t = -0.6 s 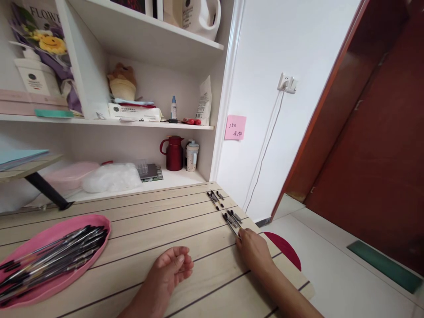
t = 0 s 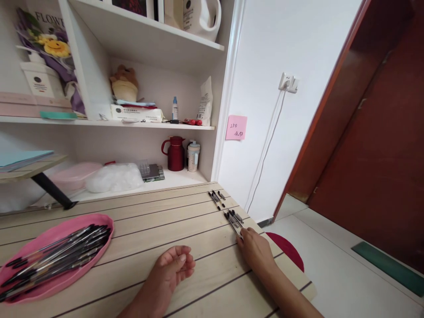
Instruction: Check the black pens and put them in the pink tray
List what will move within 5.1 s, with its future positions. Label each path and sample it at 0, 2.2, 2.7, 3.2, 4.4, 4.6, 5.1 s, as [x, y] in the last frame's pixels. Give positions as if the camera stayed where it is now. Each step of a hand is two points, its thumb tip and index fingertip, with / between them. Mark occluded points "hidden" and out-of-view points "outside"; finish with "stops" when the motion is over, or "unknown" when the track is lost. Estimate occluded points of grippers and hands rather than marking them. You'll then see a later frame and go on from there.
black gel pen: hidden hidden [138, 236] [174, 260] [173, 266] [173, 264] [175, 259]
clear and black pen cap: hidden hidden [148, 209] [180, 229] [190, 214] [193, 205] [207, 196]
left hand: [187, 255]/[189, 251] [84, 236]/[84, 235] [144, 225]/[146, 223] [180, 243]/[179, 236] [181, 244]/[181, 240] [181, 243]/[182, 241] [181, 243]/[183, 243]

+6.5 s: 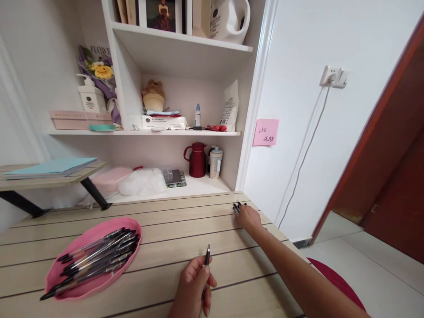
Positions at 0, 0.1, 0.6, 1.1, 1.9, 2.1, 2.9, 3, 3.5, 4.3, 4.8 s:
black gel pen: [205, 278] [204, 279] [203, 287] stops
left hand: [211, 265]/[212, 261] [211, 264]/[212, 261] [210, 264]/[209, 267] stops
right hand: [239, 214]/[240, 215] [235, 216]/[237, 218] [205, 241]/[211, 253] [209, 238]/[208, 251] [206, 248]/[205, 255] [208, 246]/[205, 255] [209, 246]/[204, 251] [208, 244]/[204, 253] [217, 231]/[214, 229] [223, 245]/[220, 245] [226, 245]/[225, 248]

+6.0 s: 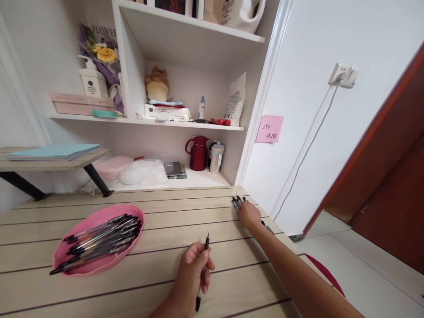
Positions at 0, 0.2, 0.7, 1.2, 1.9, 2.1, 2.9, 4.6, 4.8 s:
black gel pen: [203, 272] [203, 271] [199, 258] [208, 226] [236, 207] stops
left hand: [210, 250]/[210, 253] [210, 249]/[209, 253] [201, 243]/[199, 240] [194, 236]/[191, 227] [199, 240]/[199, 235] [199, 240]/[200, 235] [200, 240]/[199, 236] [111, 237]/[115, 239] [111, 235]/[114, 238]
right hand: [240, 212]/[241, 212] [240, 211]/[241, 212] [226, 231]/[229, 241] [221, 239]/[218, 242] [243, 217]/[242, 218] [244, 217]/[241, 218] [242, 218]/[242, 218] [203, 278]/[205, 281] [204, 279]/[204, 282]

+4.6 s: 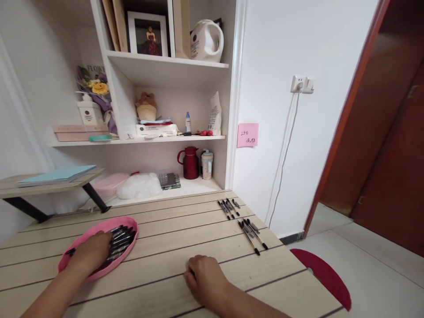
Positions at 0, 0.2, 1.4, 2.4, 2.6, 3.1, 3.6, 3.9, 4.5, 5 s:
black gel pen: hidden hidden [197, 261] [195, 266] [195, 267] [195, 269] stops
clear and black pen cap: hidden hidden [201, 232] [208, 228] [213, 230] [237, 231] stops
left hand: [109, 246]/[113, 248] [109, 244]/[112, 247] [203, 251]/[202, 262] [202, 252]/[204, 246] [201, 254]/[203, 246] [202, 255]/[204, 247] [203, 255]/[205, 247] [203, 255]/[205, 248] [203, 255]/[207, 252] [205, 256]/[205, 255]
right hand: [190, 274]/[193, 278] [191, 274]/[192, 279] [199, 236]/[200, 246] [205, 235]/[207, 233] [214, 239]/[216, 241] [242, 240]/[241, 237] [244, 236]/[241, 232] [244, 229]/[247, 233] [242, 231]/[245, 234] [196, 234]/[202, 241]

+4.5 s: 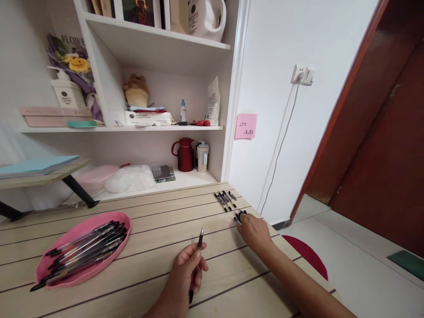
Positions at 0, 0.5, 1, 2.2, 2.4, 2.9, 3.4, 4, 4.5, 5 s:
black gel pen: [195, 266] [195, 267] [194, 265] [195, 266] [196, 265] [196, 266] [196, 265] [197, 265] [197, 264] [203, 253]
right hand: [240, 222]/[242, 226] [195, 229]/[201, 236] [202, 225]/[201, 235] [203, 228]/[201, 233] [204, 226]/[201, 231] [218, 216]/[220, 216] [249, 230]/[252, 238] [247, 234]/[250, 238] [246, 231]/[250, 236] [219, 277]/[213, 279]

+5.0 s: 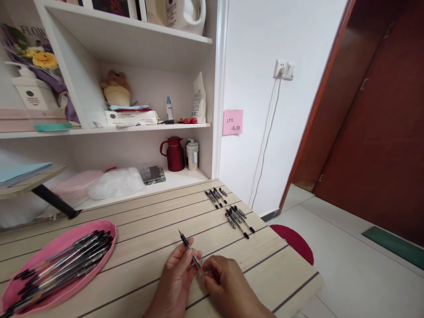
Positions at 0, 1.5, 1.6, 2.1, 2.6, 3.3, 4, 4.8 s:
black gel pen: [193, 255] [232, 225] stops
left hand: [193, 251]/[192, 241] [198, 255]/[198, 249] [197, 255]/[198, 248] [199, 255]/[200, 249] [200, 255]/[200, 249] [200, 255]/[199, 249] [203, 259]/[203, 253] [78, 264]/[86, 268]
right hand: [210, 278]/[204, 280] [241, 233]/[242, 237] [249, 228]/[250, 234] [240, 237]/[244, 241] [239, 235]/[244, 240] [238, 234]/[243, 239] [227, 263]/[230, 273] [222, 271]/[224, 281]

